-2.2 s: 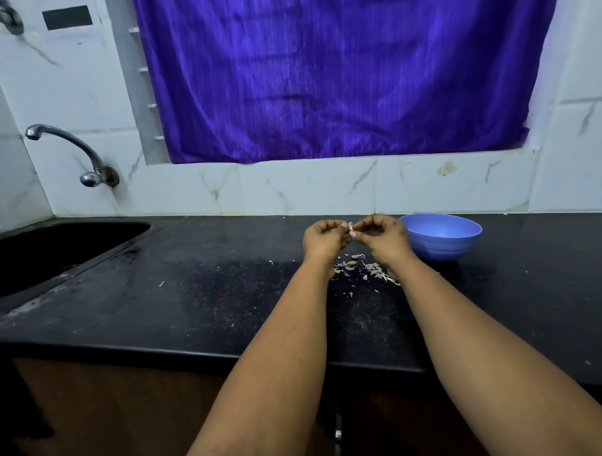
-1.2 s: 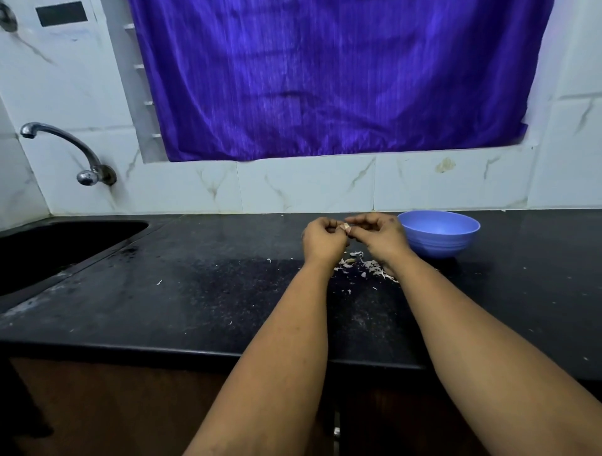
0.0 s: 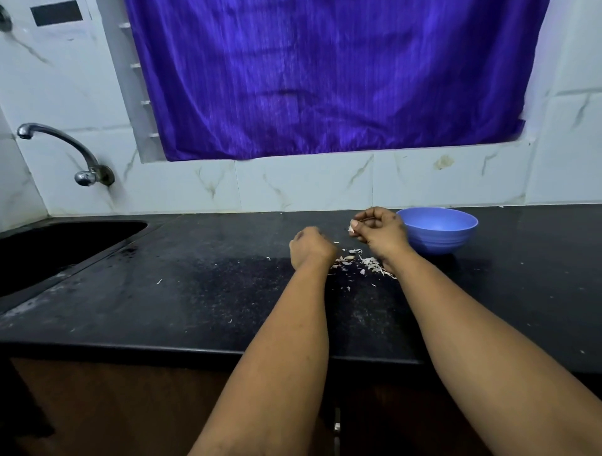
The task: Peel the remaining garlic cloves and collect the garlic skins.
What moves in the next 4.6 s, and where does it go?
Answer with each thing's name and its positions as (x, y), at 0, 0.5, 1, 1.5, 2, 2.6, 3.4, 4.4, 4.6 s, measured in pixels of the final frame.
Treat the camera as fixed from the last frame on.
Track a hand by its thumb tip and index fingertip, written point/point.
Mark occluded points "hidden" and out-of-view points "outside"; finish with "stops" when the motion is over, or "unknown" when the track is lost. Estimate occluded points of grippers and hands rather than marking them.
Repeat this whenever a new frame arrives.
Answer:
pale garlic clove: (352, 228) (349, 228) (352, 228) (351, 227) (349, 221) (344, 218) (348, 215) stops
left hand: (323, 243)/(324, 241) (351, 230)/(353, 228) (354, 229)/(354, 227) (353, 230)/(352, 227) (352, 222)/(350, 218) (344, 223)/(348, 212) (353, 220)/(348, 213) stops
right hand: (352, 224)/(356, 220) (350, 227)/(355, 223) (352, 225)/(354, 224) (354, 226)/(354, 226) (353, 220)/(354, 220) (368, 210)/(367, 209) (376, 241)/(373, 239) (349, 222)/(352, 215) (349, 219)/(356, 213)

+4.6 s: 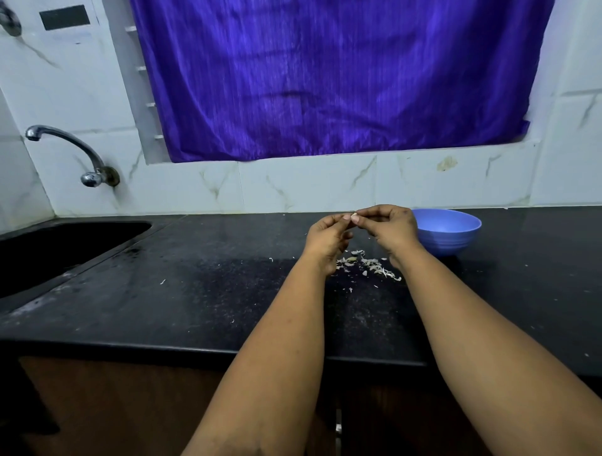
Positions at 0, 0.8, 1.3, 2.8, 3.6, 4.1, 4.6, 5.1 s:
pale garlic clove: (353, 217) (354, 214) (340, 214) (359, 217) (359, 220) (350, 220) (355, 219) (350, 216)
left hand: (352, 218)/(352, 218) (355, 218)/(352, 217) (346, 218)/(340, 211) (359, 224)/(357, 218) (359, 224)/(357, 224) (349, 221)/(350, 220) stops
right hand: (351, 220)/(358, 215) (352, 212)/(354, 214) (362, 227)/(366, 222) (375, 219)/(368, 206) (363, 210)/(358, 220) (349, 221)/(353, 217) (357, 220)/(357, 215) (362, 217)/(357, 212)

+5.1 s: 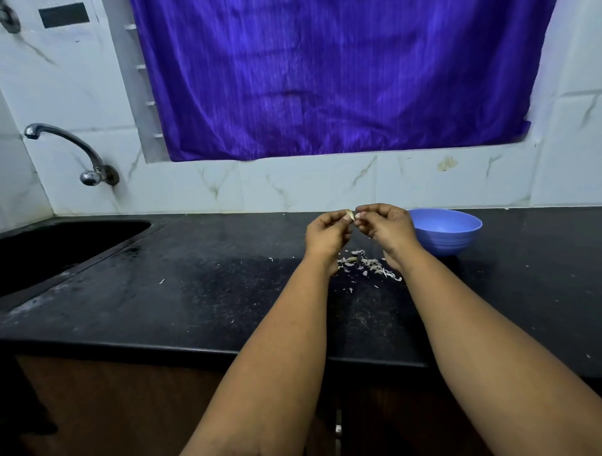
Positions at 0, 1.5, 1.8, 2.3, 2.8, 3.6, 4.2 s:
left hand: (351, 218)/(350, 216) (354, 230)/(355, 227) (355, 227)/(355, 223) (350, 228)/(351, 221) (355, 224)/(354, 221) (344, 221)/(346, 219) (352, 229)/(350, 220)
right hand: (363, 217)/(357, 212) (358, 223)/(359, 227) (359, 221)/(359, 226) (358, 218)/(355, 223) (356, 223)/(356, 226) (364, 218)/(361, 224) (379, 237)/(369, 231)

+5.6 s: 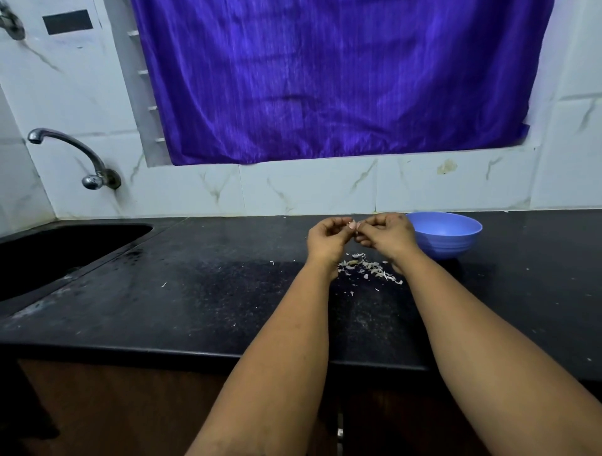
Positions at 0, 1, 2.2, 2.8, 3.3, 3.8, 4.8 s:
left hand: (355, 227)/(352, 223) (353, 234)/(356, 227) (351, 227)/(349, 221) (342, 235)/(348, 238) (351, 237)/(359, 236) (358, 243)/(352, 256) (348, 223)/(351, 219)

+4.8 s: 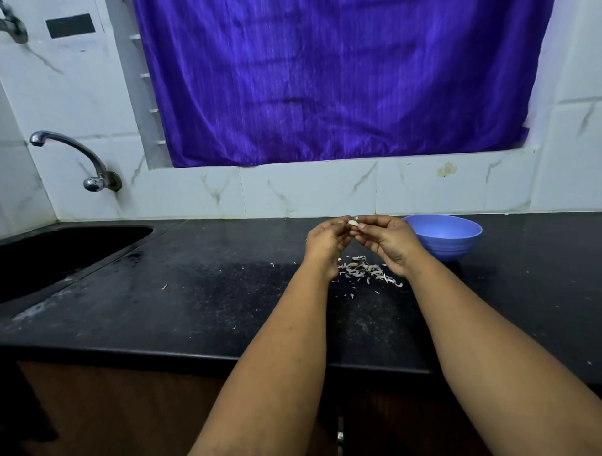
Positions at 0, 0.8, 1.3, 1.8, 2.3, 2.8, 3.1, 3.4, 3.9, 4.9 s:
pale garlic clove: (353, 223) (352, 226) (354, 227) (355, 228) (354, 233) (352, 236) (354, 235) (355, 232) (353, 231) (359, 222)
left hand: (348, 226)/(352, 222) (355, 228)/(355, 222) (351, 226)/(351, 224) (354, 232)/(349, 226) (354, 236)/(353, 228) (354, 237)/(353, 236) (358, 234)/(349, 239) (356, 231)/(349, 236) (353, 230)/(352, 232) (356, 227)/(356, 222)

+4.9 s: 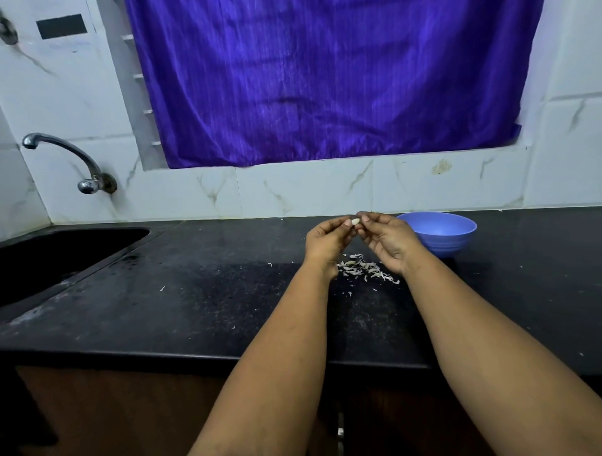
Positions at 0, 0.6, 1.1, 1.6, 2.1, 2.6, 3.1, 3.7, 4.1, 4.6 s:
pale garlic clove: (356, 221) (415, 207) hidden hidden hidden hidden hidden hidden hidden hidden
small garlic clove: hidden hidden hidden (351, 258) (364, 242) (351, 241) (353, 238) (357, 256) (360, 227) (362, 224)
left hand: (353, 225)/(353, 221) (348, 224)/(347, 230) (323, 226)/(321, 232) (306, 229)/(305, 233) (332, 267)/(322, 262) (354, 249)/(347, 244) (342, 239)/(342, 236) (334, 234)/(331, 240) (340, 232)/(330, 244) (348, 261)/(351, 261)
right hand: (361, 219)/(359, 215) (416, 208)/(408, 199) (378, 226)/(369, 220) (356, 254)/(349, 254) (364, 245)/(365, 244) (351, 241)/(355, 240) (354, 238)/(355, 237) (358, 249)/(356, 249) (363, 225)/(365, 226) (365, 225)/(364, 225)

